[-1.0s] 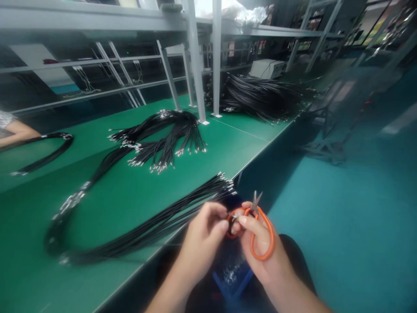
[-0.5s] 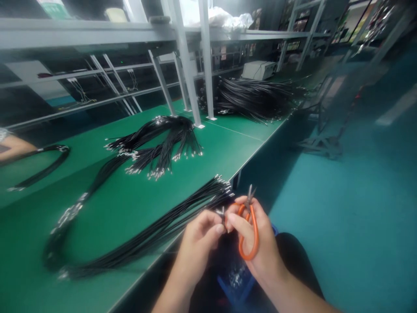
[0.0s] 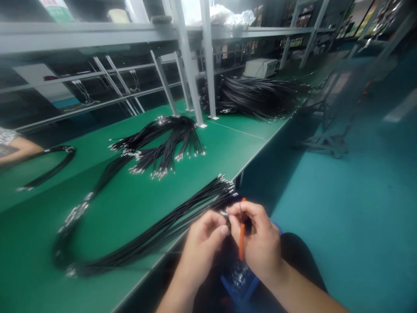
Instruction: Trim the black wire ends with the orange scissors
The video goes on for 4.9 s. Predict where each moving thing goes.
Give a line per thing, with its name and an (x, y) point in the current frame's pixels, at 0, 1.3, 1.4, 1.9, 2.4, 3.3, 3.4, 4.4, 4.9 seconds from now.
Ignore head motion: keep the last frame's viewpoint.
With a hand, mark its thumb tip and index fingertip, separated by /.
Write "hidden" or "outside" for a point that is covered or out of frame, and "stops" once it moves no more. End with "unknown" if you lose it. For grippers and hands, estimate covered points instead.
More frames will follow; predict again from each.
orange scissors: (242, 228) (244, 250) (244, 249) (250, 255) (248, 250) (253, 249) (249, 248) (273, 226) (228, 257)
black wire: (225, 217) (224, 216) (225, 215) (225, 218) (226, 217) (222, 213) (222, 213) (232, 231) hidden
left hand: (229, 226)/(225, 232) (226, 220)/(227, 223) (227, 220)/(227, 223) (225, 221)/(225, 221) (225, 220)/(226, 221) (223, 217)/(223, 218) (223, 217)/(222, 219) (212, 221)/(215, 219) (202, 213)/(201, 213)
right hand: (232, 220)/(233, 210) (223, 236)/(232, 236) (223, 238)/(232, 237) (228, 245)/(238, 245) (228, 241)/(237, 243) (232, 244)/(242, 243) (230, 239)/(239, 242) (256, 213)/(262, 210) (219, 248)/(217, 243)

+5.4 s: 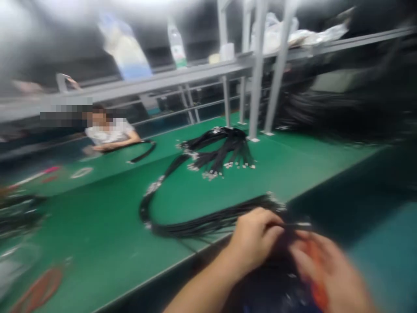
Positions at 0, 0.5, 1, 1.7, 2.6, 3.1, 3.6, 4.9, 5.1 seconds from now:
orange scissors: (314, 265) (331, 251) (327, 250) (314, 247) (314, 247) (310, 241) (311, 235) (303, 274) (304, 270)
black wire: (288, 226) (293, 241) (292, 243) (290, 237) (287, 236) (280, 224) (282, 226) (273, 223) (277, 227)
left hand: (281, 230)/(288, 229) (290, 244)/(292, 251) (287, 246)/(290, 255) (292, 240)/(292, 239) (286, 230)/(284, 237) (276, 227)/(284, 223) (285, 231)/(280, 238) (274, 226)/(274, 227) (278, 231)/(278, 233)
right hand: (293, 252)/(302, 236) (310, 236)/(325, 230) (306, 232)/(317, 227) (296, 232)/(307, 226) (296, 234)/(300, 227) (297, 226)/(302, 220) (290, 216)/(304, 212) (278, 257)/(280, 254) (280, 247)/(285, 251)

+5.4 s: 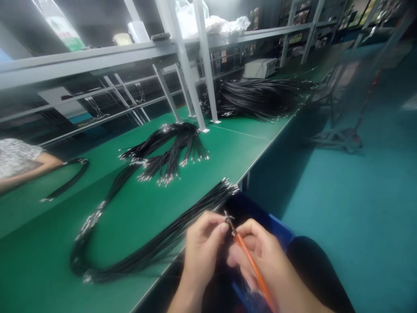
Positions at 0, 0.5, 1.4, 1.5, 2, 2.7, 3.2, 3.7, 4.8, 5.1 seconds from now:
orange scissors: (248, 255) (255, 259) (253, 265) (258, 258) (254, 254) (246, 244) (262, 214) (263, 236) (255, 228) (255, 228)
black wire: (227, 219) (226, 218) (229, 217) (229, 216) (231, 218) (218, 256) (218, 256) hidden hidden hidden
black wire: hidden hidden hidden hidden hidden hidden (229, 200) (241, 223) (236, 228) (235, 226)
left hand: (227, 224)/(227, 226) (227, 222)/(226, 223) (227, 221)/(227, 223) (228, 222)/(227, 223) (230, 223)/(230, 226) (197, 223)/(198, 224) (223, 217)/(225, 209) (240, 226)/(240, 228) (236, 228)/(234, 235) (235, 229)/(233, 235)
right hand: (224, 242)/(235, 241) (230, 253)/(243, 251) (233, 256)/(244, 251) (236, 251)/(246, 246) (233, 242)/(243, 241) (238, 231)/(239, 221) (249, 205)/(260, 197) (244, 222)/(251, 211) (242, 219)/(246, 207) (238, 217)/(247, 206)

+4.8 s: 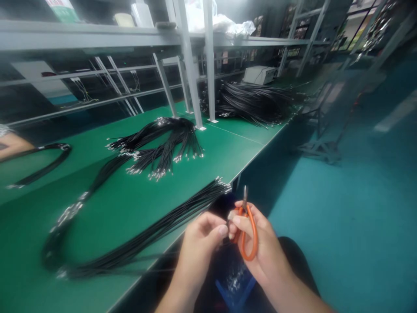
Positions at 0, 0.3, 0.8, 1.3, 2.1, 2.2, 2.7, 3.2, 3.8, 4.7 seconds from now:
orange scissors: (247, 225) (247, 226) (242, 229) (242, 227) (242, 225) (242, 224) (241, 220) (245, 222) (231, 228) (237, 252)
black wire: (228, 225) (227, 223) (229, 216) (225, 220) (222, 219) (218, 218) (217, 216) (216, 216) (213, 215) (217, 216)
left hand: (229, 225)/(225, 232) (228, 226)/(224, 232) (229, 218)/(227, 220) (225, 216)/(223, 219) (217, 216)/(221, 212) (211, 214)/(216, 213) (220, 222)/(218, 231) (217, 221)/(214, 229) (213, 219)/(212, 227) (219, 221)/(219, 223)
right hand: (235, 216)/(239, 206) (232, 214)/(241, 204) (226, 220)/(238, 206) (229, 216)/(234, 207) (228, 213)/(234, 205) (228, 213)/(235, 204) (224, 204)/(232, 196) (228, 211)/(239, 200) (227, 223)/(228, 213) (215, 239)/(227, 237)

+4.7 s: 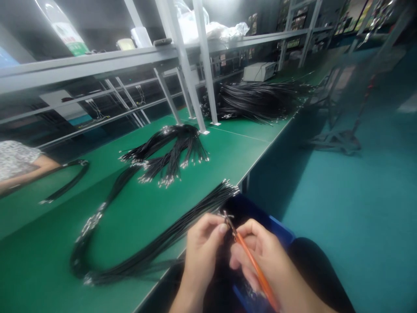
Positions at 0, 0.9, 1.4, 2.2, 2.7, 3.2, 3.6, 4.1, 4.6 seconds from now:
orange scissors: (249, 256) (251, 257) (257, 254) (261, 225) (263, 225) (261, 227) (250, 232) stops
black wire: hidden hidden hidden (241, 210) (241, 227) (241, 229) (235, 221) (231, 228) (231, 226)
left hand: (228, 224)/(228, 226) (228, 224)/(227, 225) (232, 223)/(235, 224) (234, 220)/(236, 216) (240, 231)/(242, 236) (239, 233)/(243, 237) (235, 226)/(232, 228) (228, 223)/(228, 233) (228, 221)/(228, 225)
right hand: (225, 242)/(237, 240) (229, 241)/(239, 247) (237, 248)/(248, 244) (245, 216)/(253, 207) (246, 216)/(256, 205) (246, 218)/(250, 210) (232, 224)/(244, 211) (236, 224)/(243, 214) (236, 221)/(244, 211)

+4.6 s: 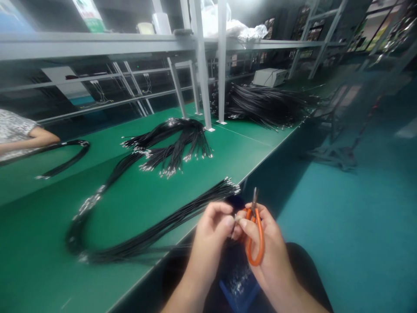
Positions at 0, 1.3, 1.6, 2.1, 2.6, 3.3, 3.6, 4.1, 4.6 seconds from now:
orange scissors: (255, 227) (255, 222) (254, 223) (251, 224) (246, 229) (243, 234) (243, 230) (259, 259) (251, 251)
black wire: (235, 219) (230, 216) (232, 218) (229, 219) (227, 221) (228, 217) (228, 222) (223, 214) (229, 216)
left hand: (232, 214)/(232, 218) (224, 223)/(231, 215) (231, 225)/(231, 226) (229, 225)/(227, 231) (227, 223)/(225, 222) (220, 222)/(229, 215) (229, 228)/(232, 229) (223, 218)/(224, 223) (228, 221)/(231, 224)
right hand: (240, 215)/(248, 207) (241, 211)/(249, 204) (238, 212)/(246, 206) (236, 210)/(247, 202) (235, 223)/(241, 214) (237, 227)/(240, 217) (237, 228)/(239, 217) (241, 248)/(246, 233) (229, 238)/(236, 240)

